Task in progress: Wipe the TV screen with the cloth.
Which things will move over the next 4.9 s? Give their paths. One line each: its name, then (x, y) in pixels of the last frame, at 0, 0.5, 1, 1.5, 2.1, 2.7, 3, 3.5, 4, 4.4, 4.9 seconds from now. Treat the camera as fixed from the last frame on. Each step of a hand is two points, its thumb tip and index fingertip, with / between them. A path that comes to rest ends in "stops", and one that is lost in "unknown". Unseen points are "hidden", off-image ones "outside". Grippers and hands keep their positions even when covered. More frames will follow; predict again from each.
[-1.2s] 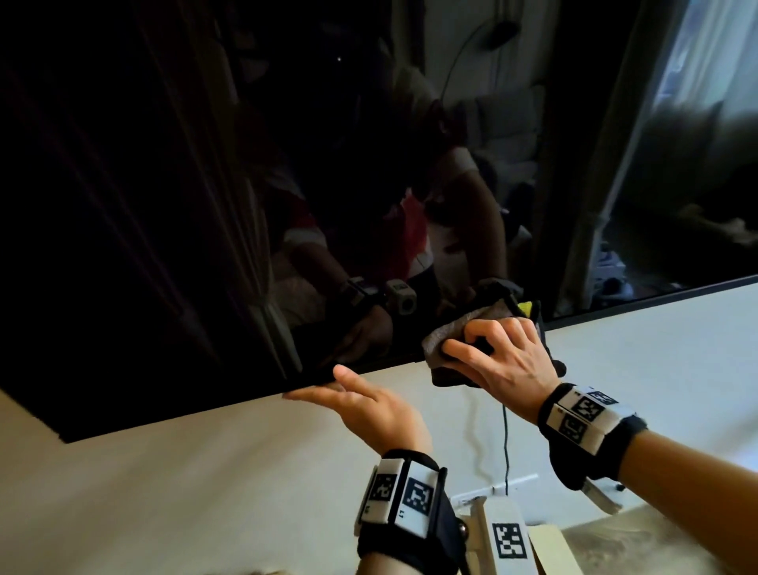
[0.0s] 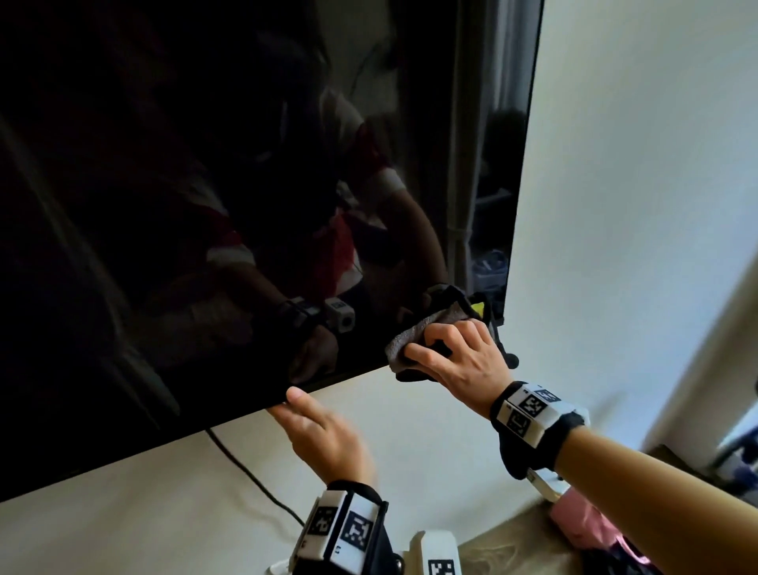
gray and yellow cleaning cloth: (441, 331) (480, 325) (490, 279) (499, 161) outside outside outside outside hidden hidden hidden
left hand: (289, 391)/(262, 379) (416, 330)/(407, 312) (416, 294)/(435, 197) (403, 231)/(409, 84) (389, 161)/outside (397, 87)/outside outside outside outside unknown
right hand: (427, 353)/(409, 338) (468, 328)/(477, 315) (500, 259)/(499, 250) (518, 132)/(510, 135) outside outside outside unknown

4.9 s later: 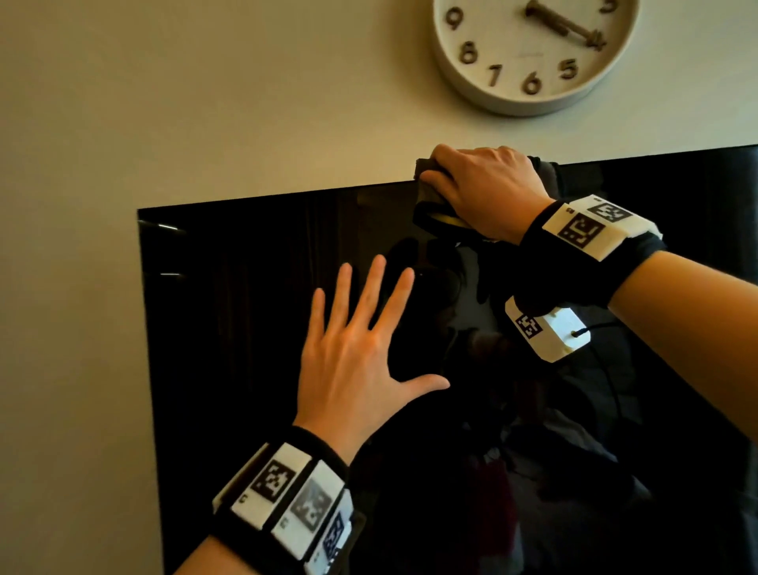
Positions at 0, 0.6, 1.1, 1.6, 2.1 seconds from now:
gray and yellow cleaning cloth: (459, 197) (280, 215) (197, 220) (190, 241) (194, 357)
left hand: (456, 382)/(415, 276) (307, 403)/(287, 302) (202, 388)/(160, 325) (150, 434)/(143, 390) (160, 537)/(151, 487)
right hand: (429, 170)/(448, 175) (238, 192)/(271, 192) (146, 204)/(177, 200) (156, 273)/(150, 251) (160, 384)/(155, 359)

